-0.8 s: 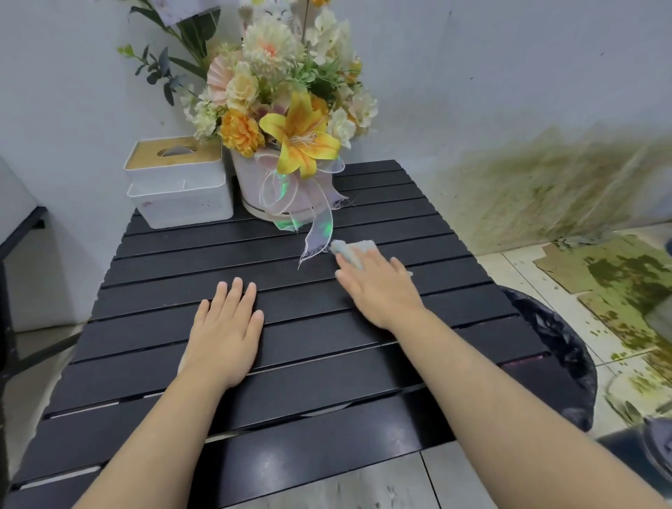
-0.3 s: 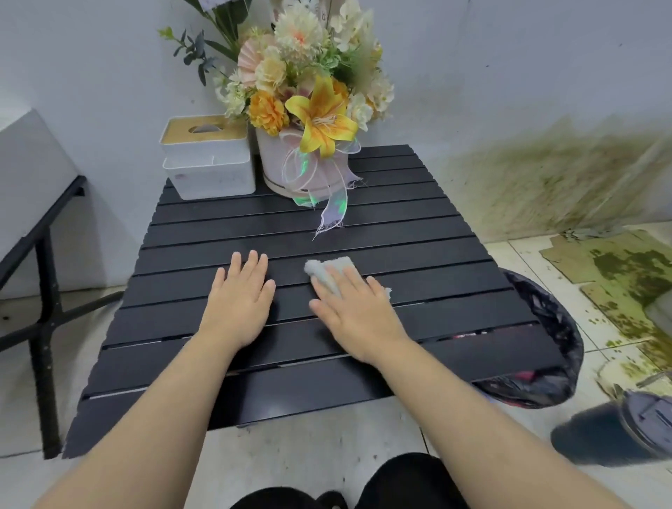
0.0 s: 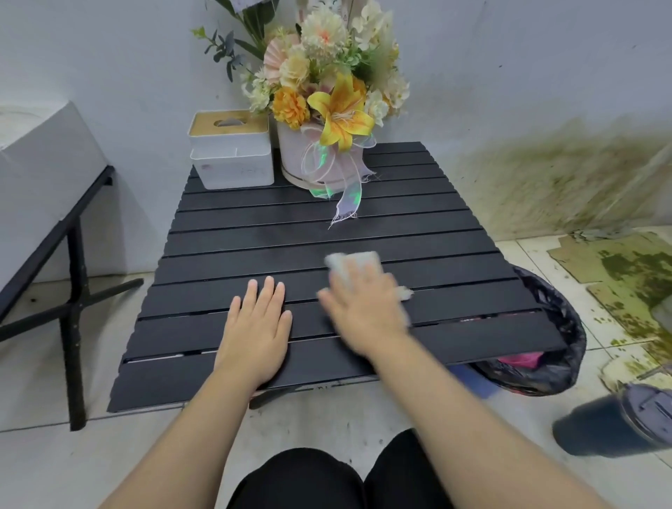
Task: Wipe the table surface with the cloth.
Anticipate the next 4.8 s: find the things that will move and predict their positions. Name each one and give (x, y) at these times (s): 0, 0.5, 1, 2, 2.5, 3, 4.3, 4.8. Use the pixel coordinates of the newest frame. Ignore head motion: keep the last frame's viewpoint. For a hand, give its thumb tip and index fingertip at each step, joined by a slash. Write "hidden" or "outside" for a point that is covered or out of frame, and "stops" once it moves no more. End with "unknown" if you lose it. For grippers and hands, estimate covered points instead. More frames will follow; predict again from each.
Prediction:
light blue striped cloth: (357, 268) (336, 303) (403, 299) (416, 290) (430, 236) (417, 227) (469, 284) (509, 308)
left hand: (282, 310)/(276, 279) (275, 319)/(269, 288) (276, 332)/(270, 298) (349, 301)/(342, 271) (351, 255)/(344, 234) (354, 255)/(347, 232) (437, 294)/(424, 264) (314, 172)/(300, 161)
right hand: (326, 291)/(334, 268) (302, 347)/(301, 314) (375, 335)/(376, 306) (403, 311)/(398, 286) (407, 249)/(406, 235) (395, 238)/(397, 227) (483, 298)/(484, 270) (389, 177)/(390, 164)

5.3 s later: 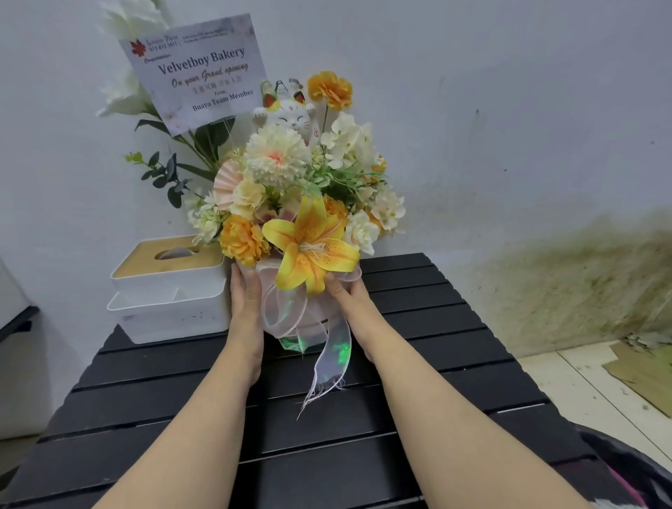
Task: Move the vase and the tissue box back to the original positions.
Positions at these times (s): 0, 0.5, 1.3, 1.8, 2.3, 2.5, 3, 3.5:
pink vase with flowers: (299, 247) (404, 222) (417, 214) stops
white tissue box with wooden lid: (171, 290) (171, 290) (171, 290) (179, 285) (295, 333) (394, 356) (493, 366) (492, 367)
left hand: (254, 271)/(245, 254) (370, 253)/(366, 245) (125, 321)/(145, 320) (101, 257)/(124, 254) (219, 343)/(241, 305) (407, 410)/(355, 331) (574, 425)/(478, 348) (545, 410)/(473, 350)
right hand: (323, 272)/(333, 255) (457, 240)/(422, 245) (231, 317)/(234, 302) (166, 261)/(192, 249) (355, 321)/(331, 302) (522, 345)/(443, 326) (646, 362)/(551, 341) (661, 352)/(577, 333)

